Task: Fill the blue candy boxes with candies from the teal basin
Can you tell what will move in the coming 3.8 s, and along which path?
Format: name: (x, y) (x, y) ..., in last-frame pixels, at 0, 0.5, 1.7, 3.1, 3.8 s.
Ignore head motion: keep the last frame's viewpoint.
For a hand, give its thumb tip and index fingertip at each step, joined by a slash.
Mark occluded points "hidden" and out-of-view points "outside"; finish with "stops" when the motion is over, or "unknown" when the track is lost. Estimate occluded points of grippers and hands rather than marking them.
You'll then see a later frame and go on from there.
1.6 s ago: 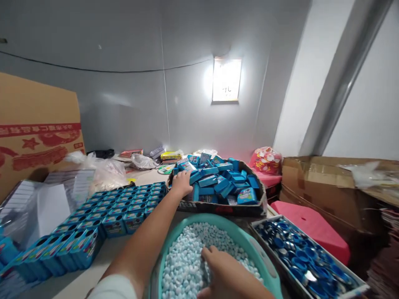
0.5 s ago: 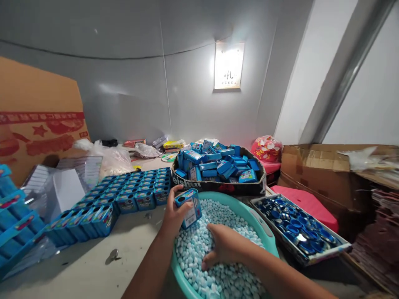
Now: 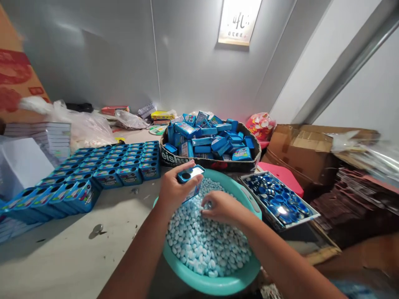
blue candy box: (191, 179) (186, 182) (194, 194) stops
handful of blue and white candies: hidden hidden (198, 170) (200, 185) (197, 188)
left hand: (201, 177)/(195, 165) (197, 183)/(193, 172) (204, 197)/(202, 195) (204, 201)/(206, 195) (204, 196)/(205, 184)
right hand: (200, 215)/(200, 208) (192, 244)/(197, 214) (187, 163)/(191, 164) (196, 164)/(193, 179) (198, 172)/(189, 154)

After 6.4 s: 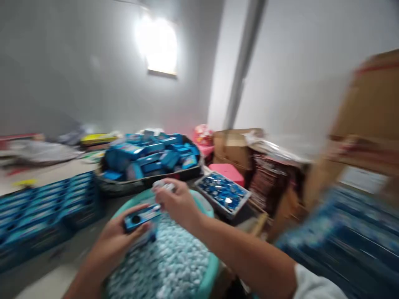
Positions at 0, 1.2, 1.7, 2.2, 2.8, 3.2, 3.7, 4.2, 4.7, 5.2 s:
handful of blue and white candies: (163, 189) (134, 219) (125, 218) (123, 212) (135, 204) hidden hidden hidden hidden hidden
right hand: (154, 188)/(156, 192) (122, 190)/(131, 208) (122, 190)/(123, 214) (130, 183)/(123, 206) (135, 179)/(126, 205) (133, 198)/(145, 208) (133, 216)/(141, 225) (129, 196)/(127, 198) (128, 195)/(113, 201) (137, 194)/(130, 195)

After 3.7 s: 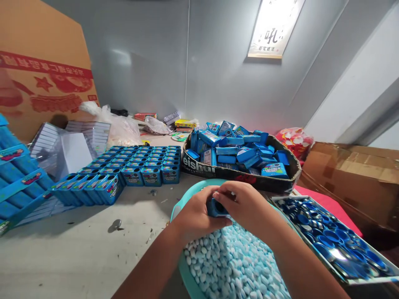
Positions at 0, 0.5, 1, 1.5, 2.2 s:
left hand: (233, 223)/(227, 193) (233, 225)/(228, 198) (232, 221)/(231, 190) (231, 218)/(226, 196) (231, 217)/(227, 201)
right hand: (217, 193)/(222, 206) (230, 175)/(225, 176) (229, 174)/(212, 172) (234, 176)/(223, 174) (214, 190)/(214, 188)

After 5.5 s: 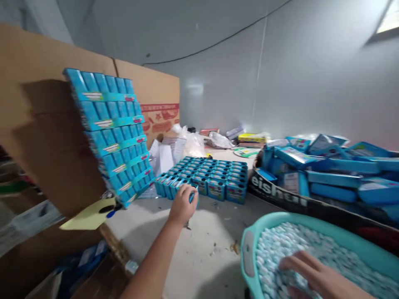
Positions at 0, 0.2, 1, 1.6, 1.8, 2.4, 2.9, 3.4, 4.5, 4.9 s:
blue candy box: (193, 197) (193, 188) stops
blue candy box: hidden hidden hidden hidden (227, 202) (252, 208) (294, 240) (304, 246) (326, 232) (298, 225)
blue candy box: hidden hidden hidden hidden hidden (317, 181) (291, 203) (291, 209) (319, 207) (292, 202)
left hand: (195, 193)/(197, 194) (197, 188)/(199, 187) (310, 183)/(297, 166) unknown

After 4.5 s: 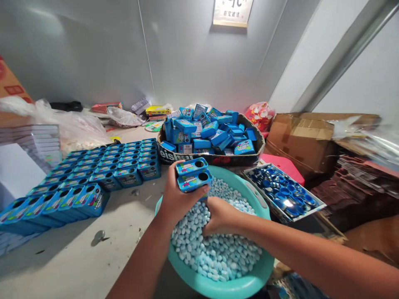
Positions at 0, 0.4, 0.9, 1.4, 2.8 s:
blue candy box: (195, 183) (184, 186) (197, 194) (199, 194) (202, 193)
blue candy box: (191, 168) (178, 171) (195, 180) (195, 180) (198, 183)
handful of blue and white candies: hidden (210, 209) (223, 166) (212, 168) (206, 183)
left hand: (208, 184)/(185, 163) (198, 185)/(174, 168) (208, 202)/(192, 176) (210, 203)/(194, 176) (206, 198)/(195, 170)
right hand: (202, 236)/(195, 214) (210, 221)/(203, 213) (209, 172)/(213, 166) (200, 163)/(207, 160) (212, 164)/(208, 180)

